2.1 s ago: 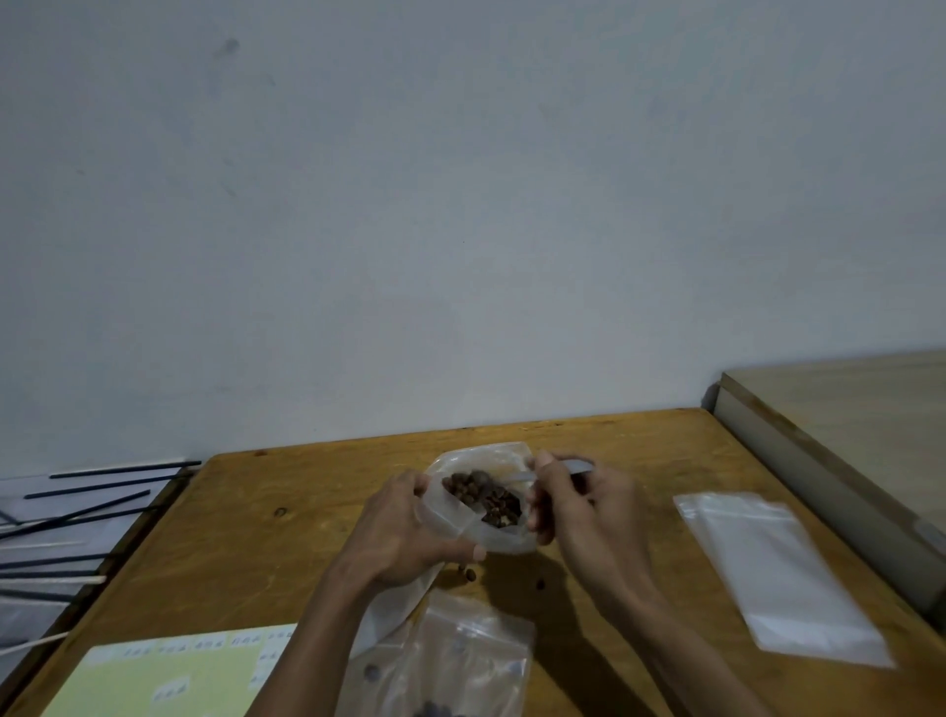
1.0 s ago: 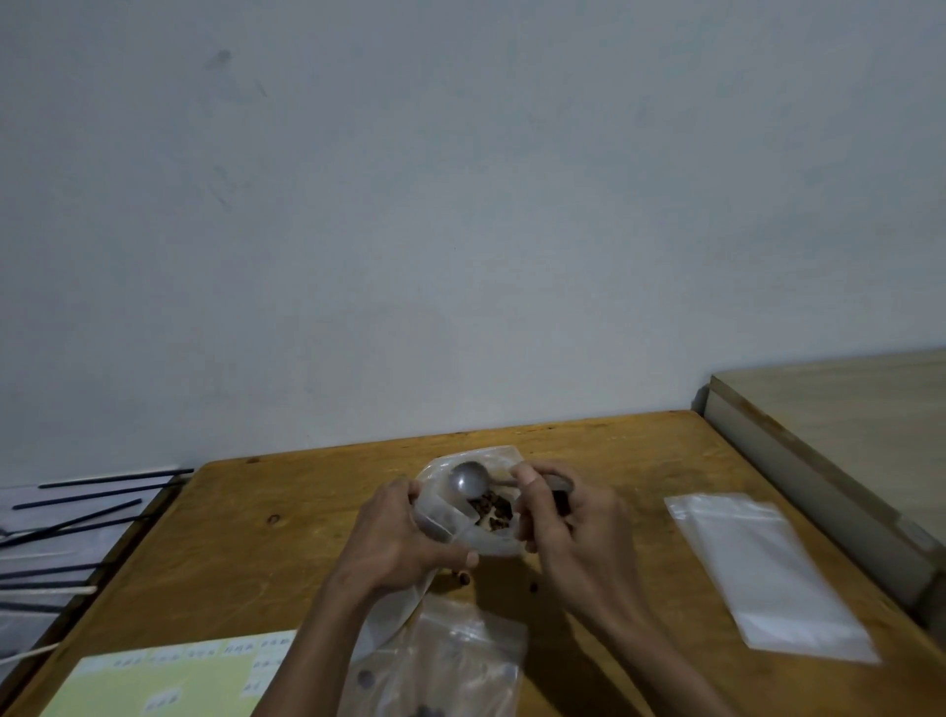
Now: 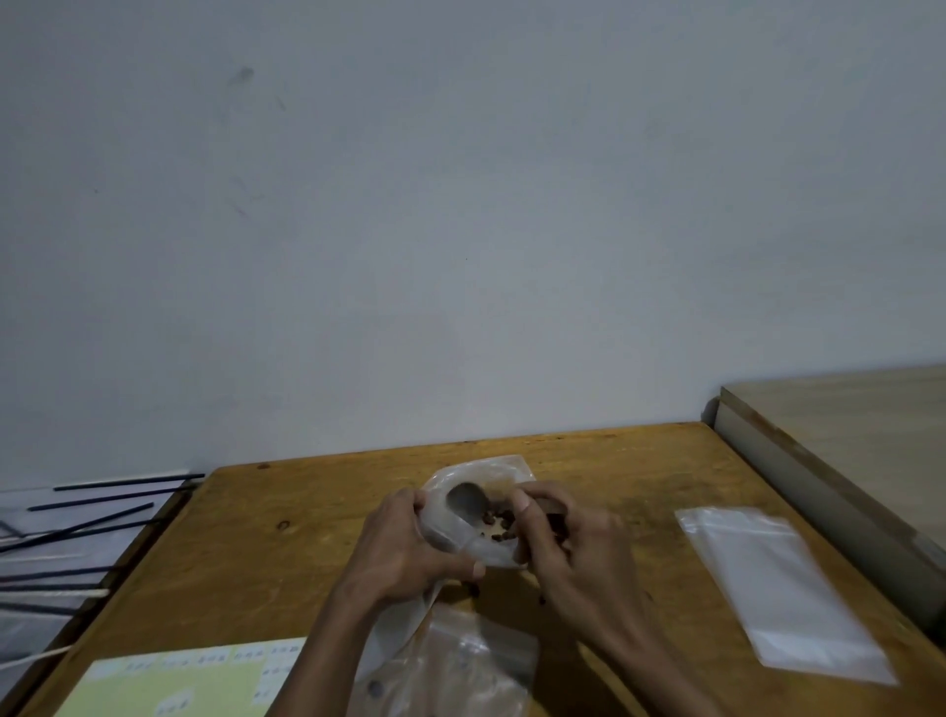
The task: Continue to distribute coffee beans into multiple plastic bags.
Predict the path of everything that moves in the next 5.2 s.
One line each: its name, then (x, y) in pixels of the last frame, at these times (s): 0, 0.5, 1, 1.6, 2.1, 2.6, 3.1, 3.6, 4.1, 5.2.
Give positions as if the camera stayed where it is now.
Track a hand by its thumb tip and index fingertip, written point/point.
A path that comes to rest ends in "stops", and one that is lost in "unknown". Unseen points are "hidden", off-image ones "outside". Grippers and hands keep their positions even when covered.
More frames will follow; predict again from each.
metal spoon: (495, 507) (526, 528) (526, 533) (526, 539) (526, 539) (526, 539) (526, 539) (526, 539) (526, 539) hidden
clear zip pouch: (411, 594) (394, 603) (409, 551) (434, 514) (420, 565) outside outside stops
clear zip pouch: (786, 594) (786, 594) (786, 594) (786, 594) (786, 594) (786, 594) (786, 594) (786, 594) (762, 580) (426, 563)
left hand: (487, 577)/(440, 504) (475, 578)/(434, 499) (466, 547)/(421, 460) (375, 439)/(386, 438) (408, 489)/(411, 485) (333, 588)/(330, 595) (341, 615)/(303, 575) (647, 524)/(631, 511) (751, 604)/(708, 533) (429, 457)/(421, 512)
right hand: (519, 494)/(503, 498) (538, 510)/(534, 501) (441, 490)/(461, 516) (504, 413)/(496, 432) (437, 497)/(445, 491) (390, 581)/(393, 601) (379, 625)/(395, 571) (688, 521)/(692, 502) (776, 573)/(818, 534) (423, 524)/(419, 507)

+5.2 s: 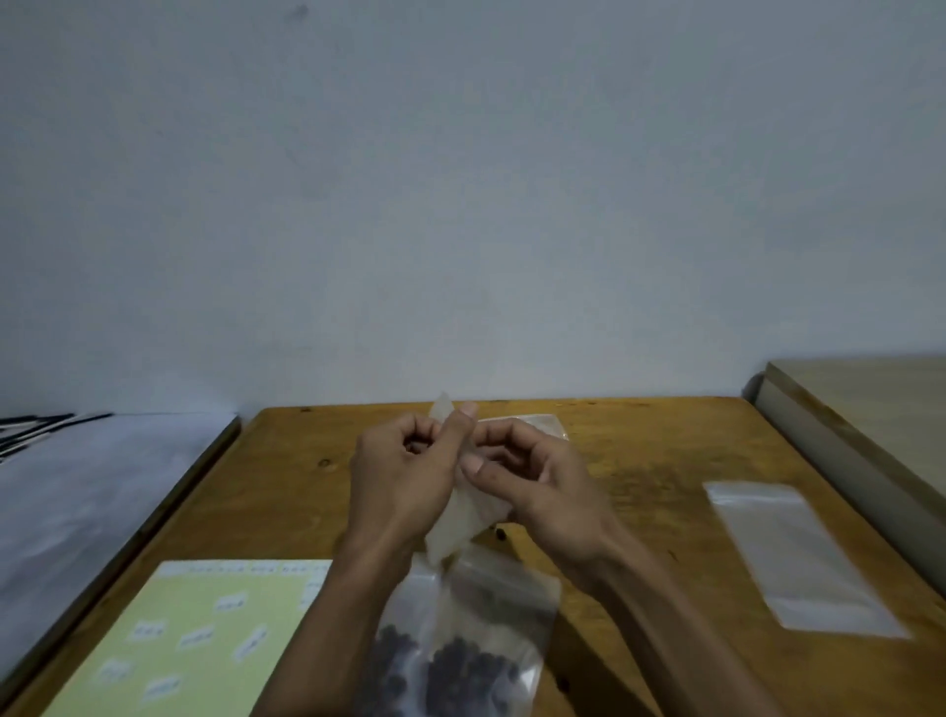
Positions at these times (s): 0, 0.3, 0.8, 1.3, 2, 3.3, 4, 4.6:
clear zip pouch: (463, 495) (472, 493) (489, 496) (497, 469) (478, 490) (436, 494) (447, 508) (451, 507)
left hand: (469, 399)/(458, 452) (475, 415)/(477, 459) (496, 425)/(493, 469) (481, 438)/(441, 485) (498, 575)/(483, 419) (505, 506)/(469, 457) (514, 522)/(473, 478) (511, 525)/(473, 464)
right hand: (461, 460)/(457, 446) (485, 449)/(469, 445) (498, 446)/(483, 451) (512, 434)/(507, 443) (505, 487)/(492, 459) (558, 457)/(554, 444) (544, 481)/(540, 456) (564, 478)/(560, 457)

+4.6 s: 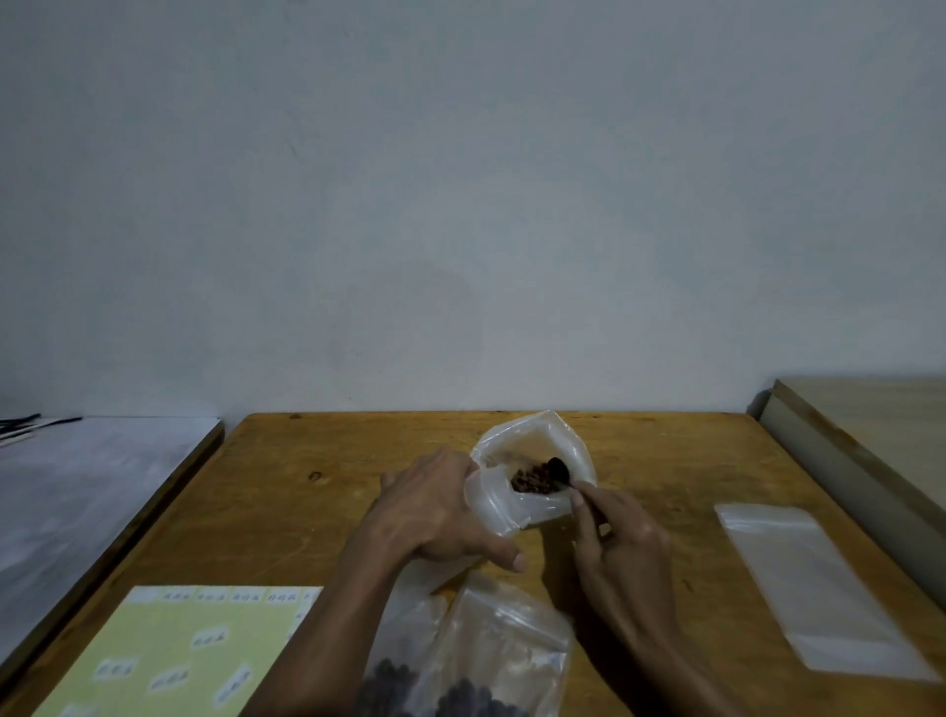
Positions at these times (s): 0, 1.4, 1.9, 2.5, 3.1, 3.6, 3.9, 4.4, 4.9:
metal spoon: (568, 482) (585, 491) (584, 490) (591, 470) (590, 475) (587, 472) (572, 495) (584, 505) (594, 481)
clear zip pouch: (458, 535) (473, 515) (457, 530) (462, 533) (457, 531) (454, 532) (471, 520) (505, 505) (463, 524)
left hand: (525, 556)/(481, 485) (537, 538)/(486, 442) (516, 555)/(475, 469) (523, 561)/(481, 465) (523, 544)/(480, 462) (530, 542)/(479, 457) (540, 541)/(491, 445) (548, 552)/(520, 443) (526, 546)/(480, 449)
right hand: (577, 502)/(572, 480) (605, 486)/(588, 481) (614, 487)/(602, 488) (625, 466)/(614, 465) (636, 465)/(623, 468) (602, 471)/(593, 456) (597, 491)/(580, 486) (606, 500)/(600, 501) (626, 480)/(616, 480)

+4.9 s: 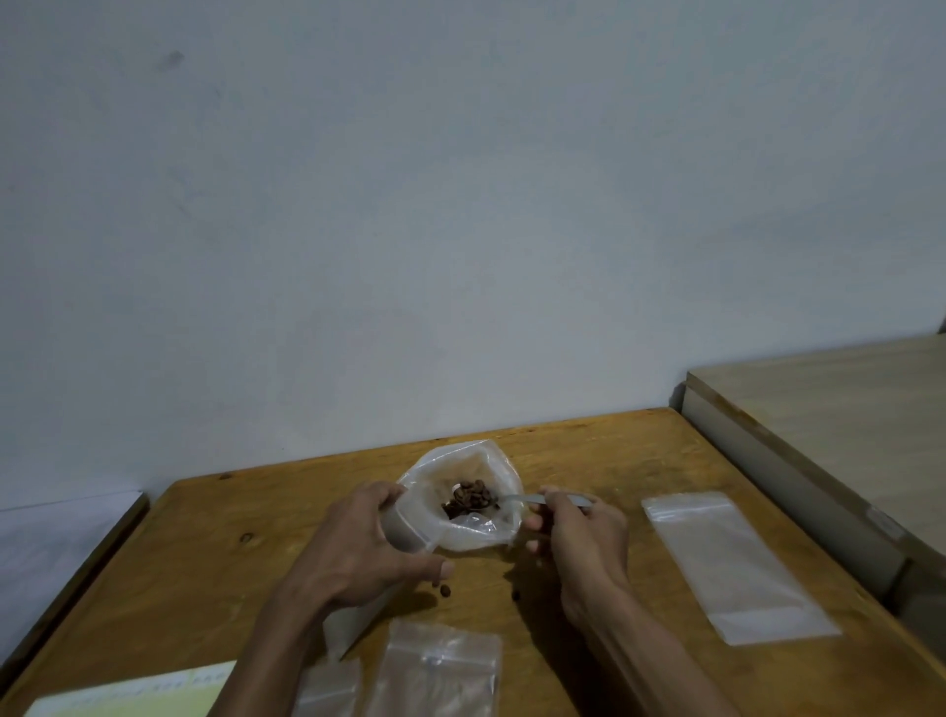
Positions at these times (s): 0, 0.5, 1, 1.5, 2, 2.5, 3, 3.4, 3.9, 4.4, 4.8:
metal spoon: (517, 498) (464, 476) (497, 493) hidden hidden hidden (493, 490) stops
clear zip pouch: (384, 565) (393, 550) (381, 550) (364, 516) (401, 539) (409, 680) outside outside outside stops
left hand: (451, 575)/(407, 484) (458, 539)/(406, 473) (459, 535)/(410, 475) (420, 508)/(358, 447) (350, 490)/(356, 505) (378, 576)/(396, 562) (359, 614)/(369, 613) (384, 652)/(356, 622) (472, 558)/(455, 520) (702, 560)/(668, 524) (693, 558)/(650, 494)
right hand: (547, 492)/(539, 493) (489, 458)/(476, 464) (512, 480)/(510, 481) (401, 477)/(414, 474) (448, 459)/(445, 457) (417, 594)/(420, 570) (433, 603)/(442, 632) (420, 646)/(444, 600) (501, 573)/(513, 537) (702, 550)/(752, 522) (738, 509)/(735, 516)

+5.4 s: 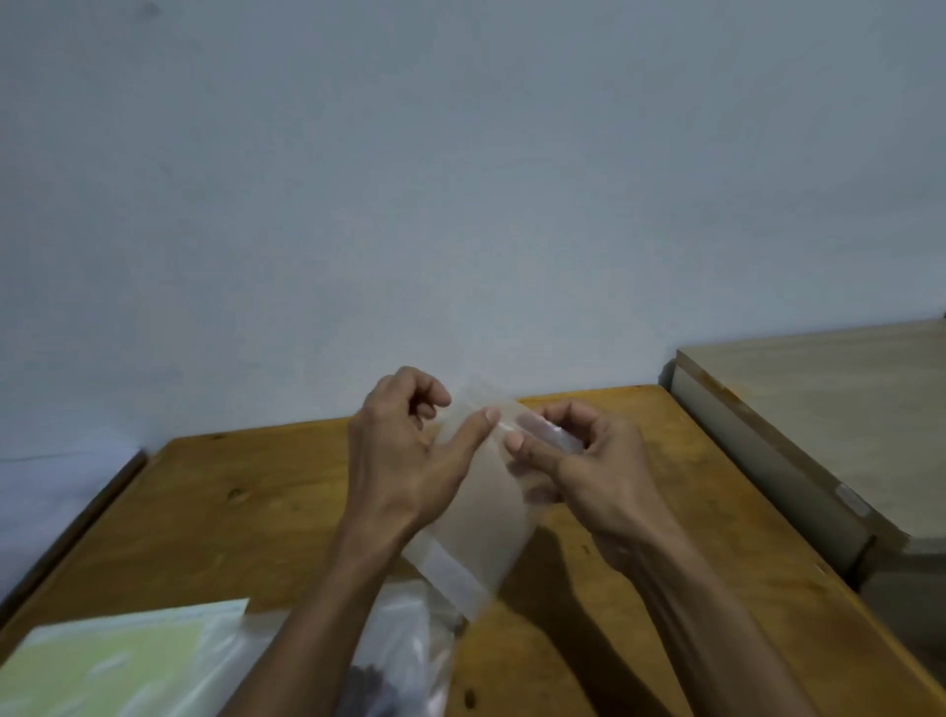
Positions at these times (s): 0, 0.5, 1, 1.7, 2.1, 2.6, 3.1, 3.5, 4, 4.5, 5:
metal spoon: (471, 457) (471, 457) (471, 457) (471, 457) (471, 457) (471, 457) (475, 450) (477, 469) (477, 481) (478, 457) (441, 443)
clear zip pouch: (485, 503) (355, 468) (321, 506) (325, 498) (356, 497) (326, 513) (351, 509) (360, 496) (366, 492) (354, 519) (356, 520)
left hand: (497, 411)/(452, 410) (355, 409)/(358, 444) (336, 412)/(328, 472) (386, 469)/(340, 402) (386, 579)/(379, 424) (380, 552)/(356, 454) (418, 517)/(382, 435) (424, 518)/(396, 415) (424, 513)/(404, 413) (422, 527)/(382, 442) (423, 515)/(380, 440)
right hand: (508, 436)/(522, 427) (363, 434)/(354, 431) (350, 444)/(338, 445) (377, 461)/(350, 445) (387, 501)/(365, 465) (477, 456)/(510, 423) (482, 441)/(470, 442) (495, 464)/(478, 479) (493, 479)/(483, 480) (506, 454)/(499, 454) (465, 421)/(452, 435)

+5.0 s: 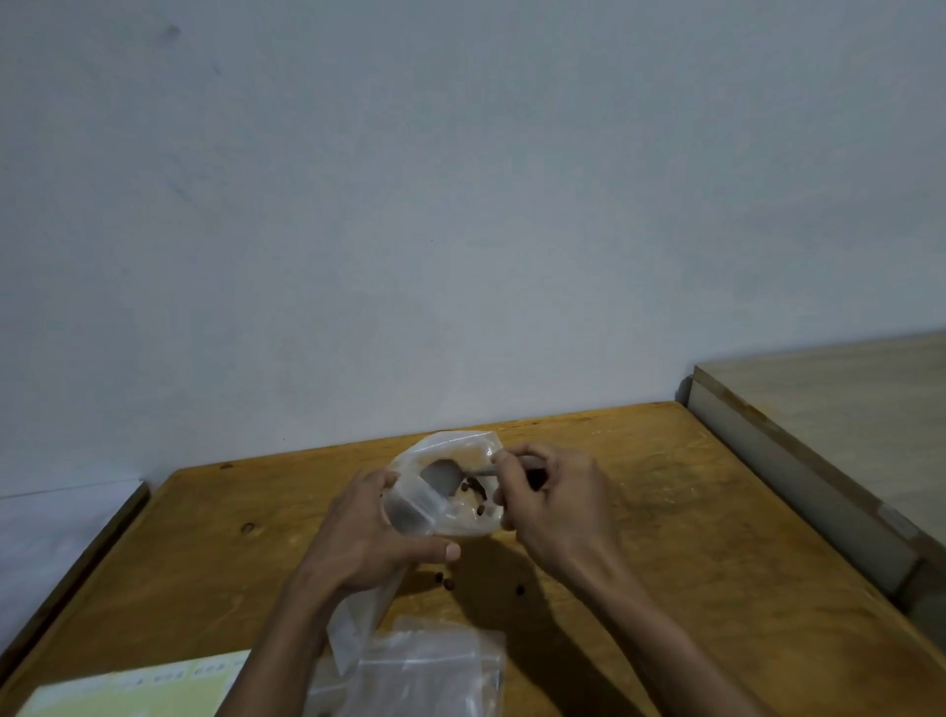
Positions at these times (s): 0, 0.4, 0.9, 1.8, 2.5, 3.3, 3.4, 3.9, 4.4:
metal spoon: (475, 473) (493, 490) (490, 490) (509, 511) (504, 496) (496, 507) (498, 503) (487, 486) (492, 481)
clear zip pouch: (389, 559) (391, 541) (384, 555) (404, 545) (400, 559) (410, 556) (414, 558) (403, 572) (404, 581)
left hand: (459, 551)/(405, 469) (465, 547)/(416, 447) (458, 548)/(402, 456) (476, 551)/(424, 449) (470, 556)/(409, 458) (475, 555)/(422, 460) (477, 559)/(420, 461) (465, 575)/(406, 479) (461, 589)/(408, 502)
right hand: (504, 451)/(491, 467) (502, 511)/(494, 510) (505, 501)/(501, 514) (521, 500)/(504, 509) (504, 530)/(493, 505) (490, 622)/(485, 544) (487, 577)/(483, 508) (510, 464)/(494, 463) (500, 471)/(489, 462)

